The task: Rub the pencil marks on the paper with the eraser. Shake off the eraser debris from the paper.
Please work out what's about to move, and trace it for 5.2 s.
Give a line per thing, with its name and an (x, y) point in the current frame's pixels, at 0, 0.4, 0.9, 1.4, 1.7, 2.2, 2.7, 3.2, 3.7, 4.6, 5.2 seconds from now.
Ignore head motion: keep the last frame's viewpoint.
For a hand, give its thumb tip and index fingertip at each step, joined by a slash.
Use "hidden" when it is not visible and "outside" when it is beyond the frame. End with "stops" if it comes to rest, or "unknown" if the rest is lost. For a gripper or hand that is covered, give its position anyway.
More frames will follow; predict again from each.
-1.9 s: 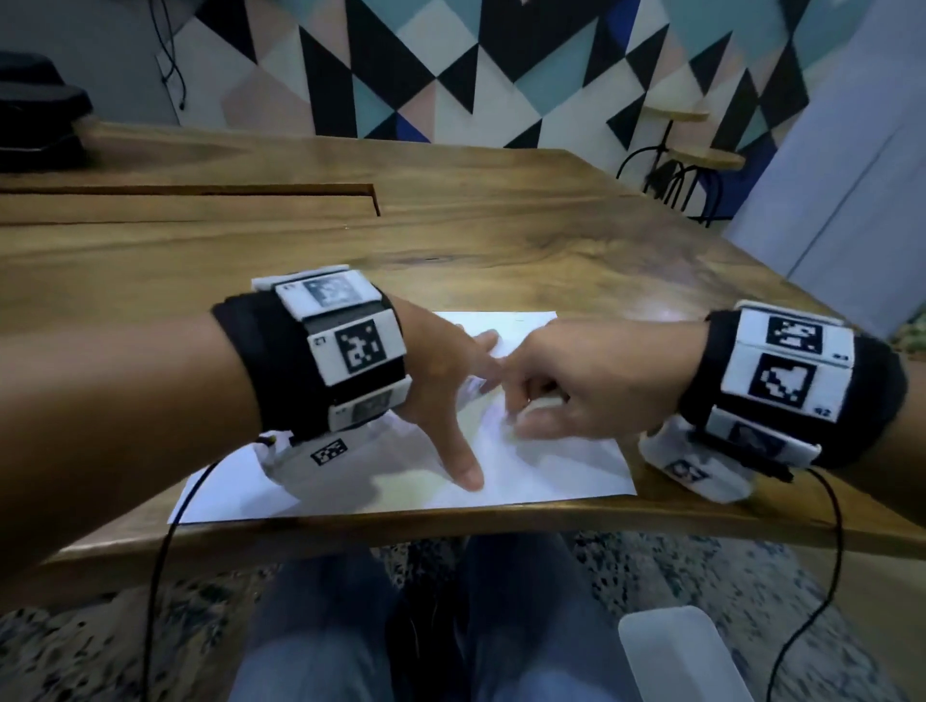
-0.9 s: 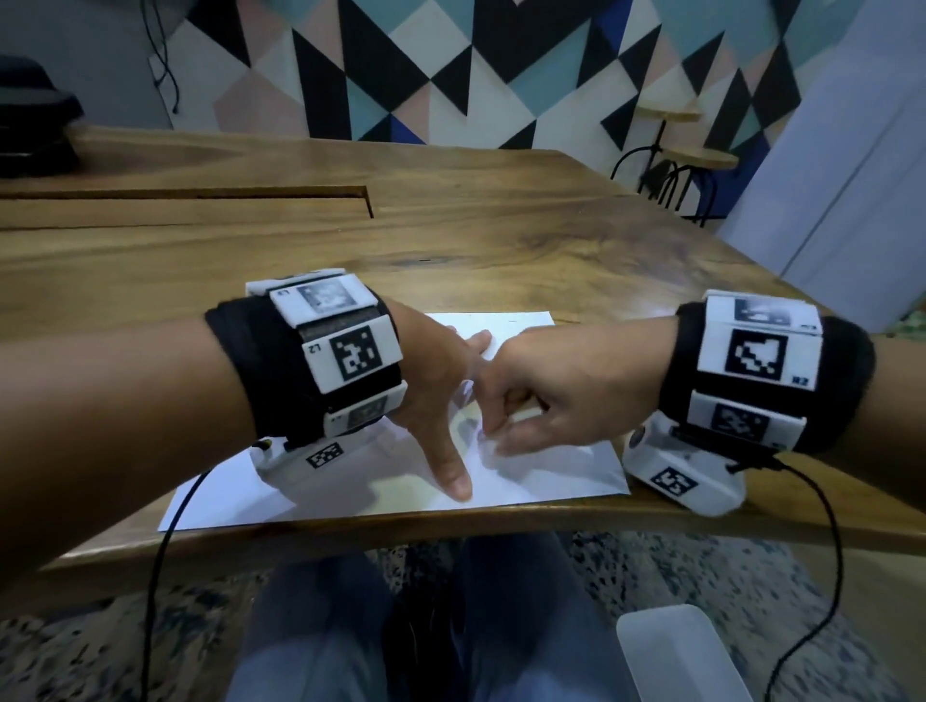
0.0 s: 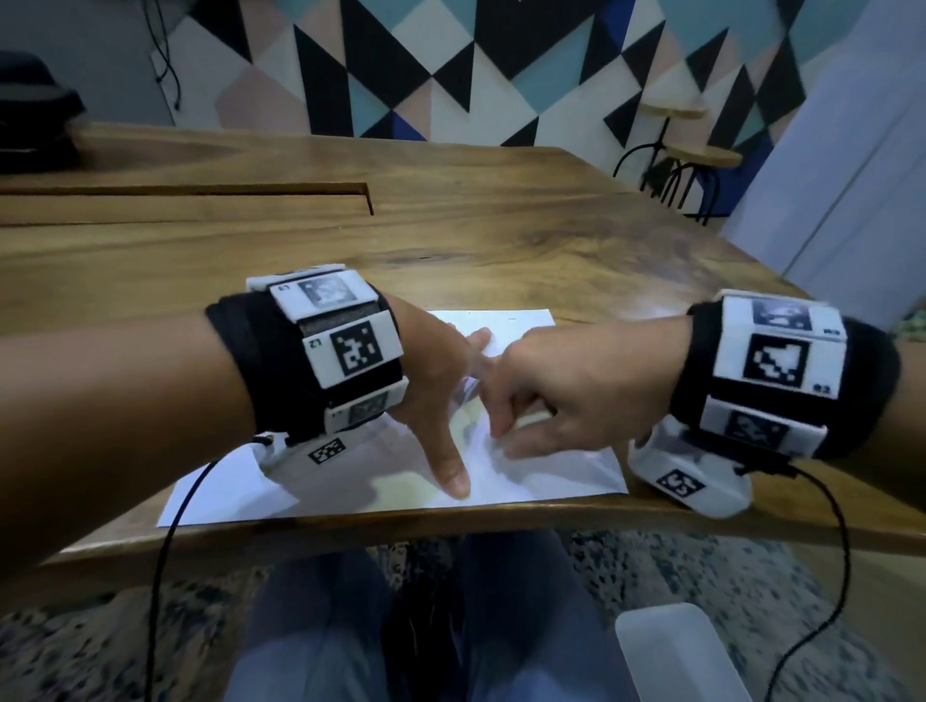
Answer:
white eraser: (530, 418) (544, 384) (540, 423) (552, 412) (553, 421) (557, 398) (559, 385) (636, 323) (653, 331) stops
white sheet of paper: (402, 437) (402, 437) (402, 437) (402, 437) (402, 437) (402, 437) (402, 437) (402, 437) (402, 437) (430, 486) (494, 675)
left hand: (464, 486)/(511, 373) (487, 485)/(519, 376) (494, 485)/(516, 380) (491, 484)/(517, 370) (492, 483)/(519, 369) (491, 484)/(523, 363) (493, 484)/(524, 363) (493, 488)/(530, 360) (480, 450)/(503, 305) (183, 661)/(267, 548) unknown
right hand: (498, 435)/(510, 429) (511, 412)/(519, 407) (506, 442)/(521, 435) (521, 432)/(534, 426) (521, 435)/(530, 431) (530, 412)/(541, 406) (545, 397)/(559, 387) (631, 326)/(659, 327) (583, 332)/(631, 328) (641, 530)/(616, 578) outside/(613, 636)

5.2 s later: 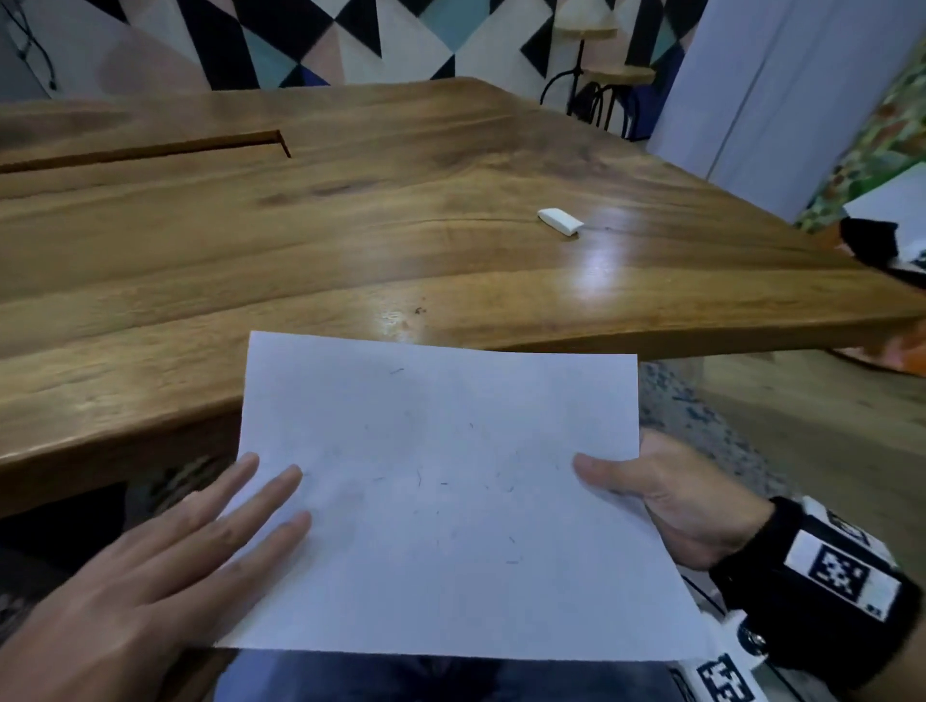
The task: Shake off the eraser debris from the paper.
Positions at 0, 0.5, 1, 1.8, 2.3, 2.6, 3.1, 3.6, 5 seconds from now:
white sheet of paper: (446, 489) (672, 533) (706, 547) (704, 533) (723, 519) (738, 524) (736, 517) (731, 506) (702, 497)
right hand: (566, 470)/(532, 441) (792, 551)/(758, 517) (774, 551)/(764, 546) (775, 536)/(756, 538) (803, 541)/(792, 550) (810, 518)/(794, 533) (791, 491)/(773, 519) (793, 480)/(773, 496) (774, 477)/(755, 499)

